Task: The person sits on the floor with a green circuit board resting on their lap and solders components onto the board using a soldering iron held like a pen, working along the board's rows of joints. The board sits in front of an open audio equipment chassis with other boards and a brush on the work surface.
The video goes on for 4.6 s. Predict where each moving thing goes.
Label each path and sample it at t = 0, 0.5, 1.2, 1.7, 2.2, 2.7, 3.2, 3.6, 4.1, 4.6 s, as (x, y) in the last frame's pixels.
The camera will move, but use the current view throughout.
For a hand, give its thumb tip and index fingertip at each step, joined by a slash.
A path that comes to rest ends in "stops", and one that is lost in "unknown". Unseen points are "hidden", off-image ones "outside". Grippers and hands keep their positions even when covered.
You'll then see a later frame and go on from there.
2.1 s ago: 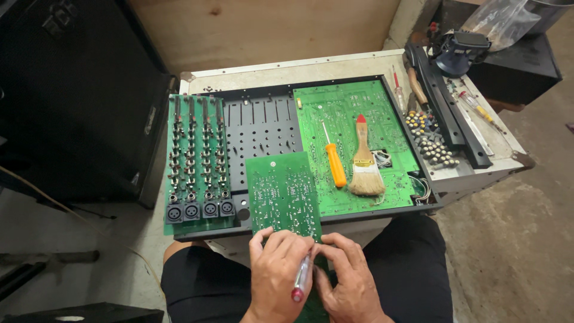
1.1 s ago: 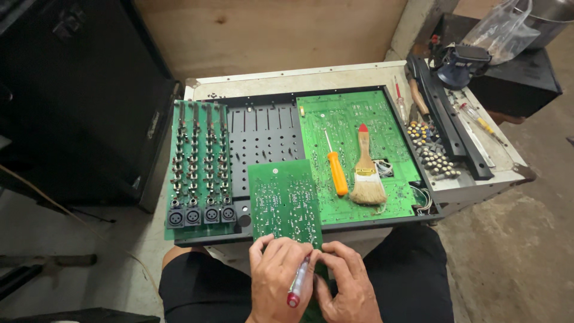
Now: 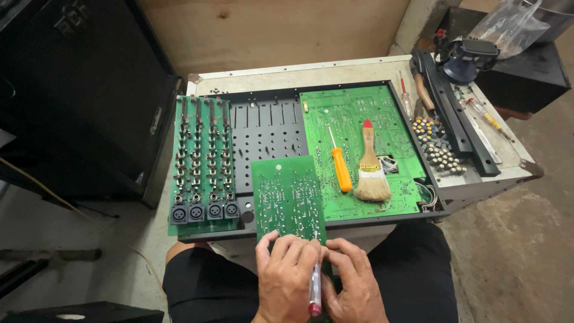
clear screwdriver with red cap: (316, 281) (318, 282) (308, 276) (293, 282) (299, 286) (322, 301) (324, 301) (324, 300) (324, 295) (324, 294)
left hand: (320, 261)/(320, 244) (321, 260)/(320, 246) (318, 245)/(313, 234) (313, 257)/(304, 247) (315, 262)/(310, 251) (323, 277)/(322, 255) (323, 276)/(321, 252) (322, 274)/(323, 253) stops
right hand: (320, 275)/(325, 251) (322, 274)/(326, 252) (321, 274)/(325, 251) (322, 274)/(337, 240) (323, 276)/(334, 243) stops

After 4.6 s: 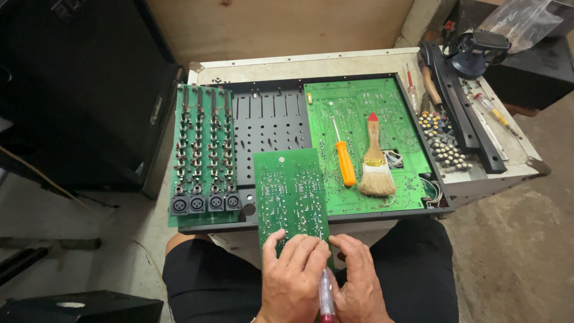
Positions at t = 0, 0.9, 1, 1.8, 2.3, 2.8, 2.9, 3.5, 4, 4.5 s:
clear screwdriver with red cap: (325, 287) (317, 282) (304, 273) (312, 299) (312, 293) (320, 295) stops
left hand: (323, 264)/(324, 245) (318, 261)/(320, 240) (315, 248)/(312, 235) (317, 279)/(320, 259) (317, 276)/(318, 254) (321, 275)/(323, 252) (322, 275)/(324, 253) (325, 270)/(327, 250) stops

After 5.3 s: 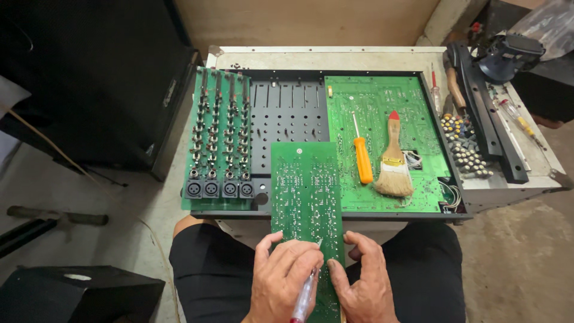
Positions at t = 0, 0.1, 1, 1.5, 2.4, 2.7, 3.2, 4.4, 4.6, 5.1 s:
clear screwdriver with red cap: (307, 288) (307, 288) (303, 283) (318, 283) (311, 282) (309, 269) (322, 264) (320, 283) (321, 278) (331, 291)
left hand: (316, 265)/(318, 254) (315, 265)/(318, 253) (312, 260)/(312, 249) (322, 268)/(325, 250) (320, 259)/(323, 247) (325, 254)/(324, 242) (327, 258)/(330, 242) (326, 273)/(330, 249) (324, 268)/(330, 248) (332, 267)/(336, 249)

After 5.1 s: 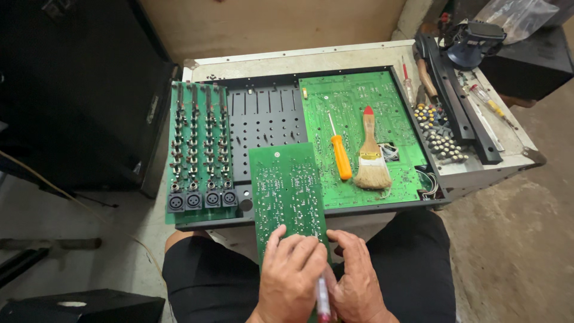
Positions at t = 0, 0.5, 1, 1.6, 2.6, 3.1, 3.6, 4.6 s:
clear screwdriver with red cap: (321, 288) (297, 278) (305, 283) (310, 285) (300, 282) (306, 286) stops
left hand: (320, 264)/(323, 246) (305, 256)/(310, 241) (311, 266)/(315, 248) (314, 270)/(317, 249) (308, 260)/(312, 246) (311, 267)/(315, 248) stops

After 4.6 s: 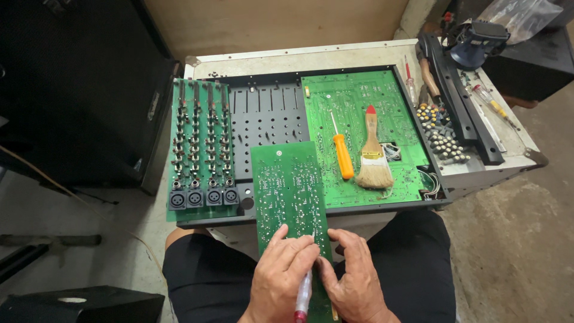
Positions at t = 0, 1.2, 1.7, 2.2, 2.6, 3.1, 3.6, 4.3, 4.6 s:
clear screwdriver with red cap: (305, 284) (306, 281) (310, 278) (305, 270) (308, 278) (278, 263) (281, 288) (279, 284) (276, 280)
left hand: (311, 266)/(315, 247) (311, 263)/(313, 243) (313, 259)/(316, 239) (308, 256)/(310, 232) (312, 262)/(313, 240) (299, 236)/(295, 227) (304, 263)/(299, 254) stops
right hand: (319, 260)/(331, 231) (320, 261)/(332, 231) (320, 260)/(332, 231) (321, 261)/(332, 231) (321, 261)/(333, 231) (320, 262)/(333, 231) (322, 261)/(335, 231) (326, 258)/(326, 239) (325, 256)/(320, 237)

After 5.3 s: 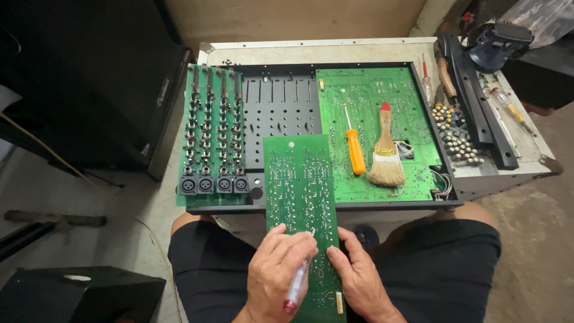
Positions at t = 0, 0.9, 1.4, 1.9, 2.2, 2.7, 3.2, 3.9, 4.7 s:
clear screwdriver with red cap: (300, 275) (296, 285) (326, 312) (325, 301) (327, 298) (335, 297) (337, 298) (330, 291) (313, 268)
left hand: (311, 252)/(310, 241) (315, 259)/(316, 247) (328, 292)/(333, 269) (325, 280)/(328, 258) (327, 277)/(331, 252) (332, 273)/(333, 250) (335, 274)/(336, 255) (329, 270)/(331, 245) (329, 251)/(324, 242)
right hand: (331, 250)/(327, 230) (343, 247)/(326, 232) stops

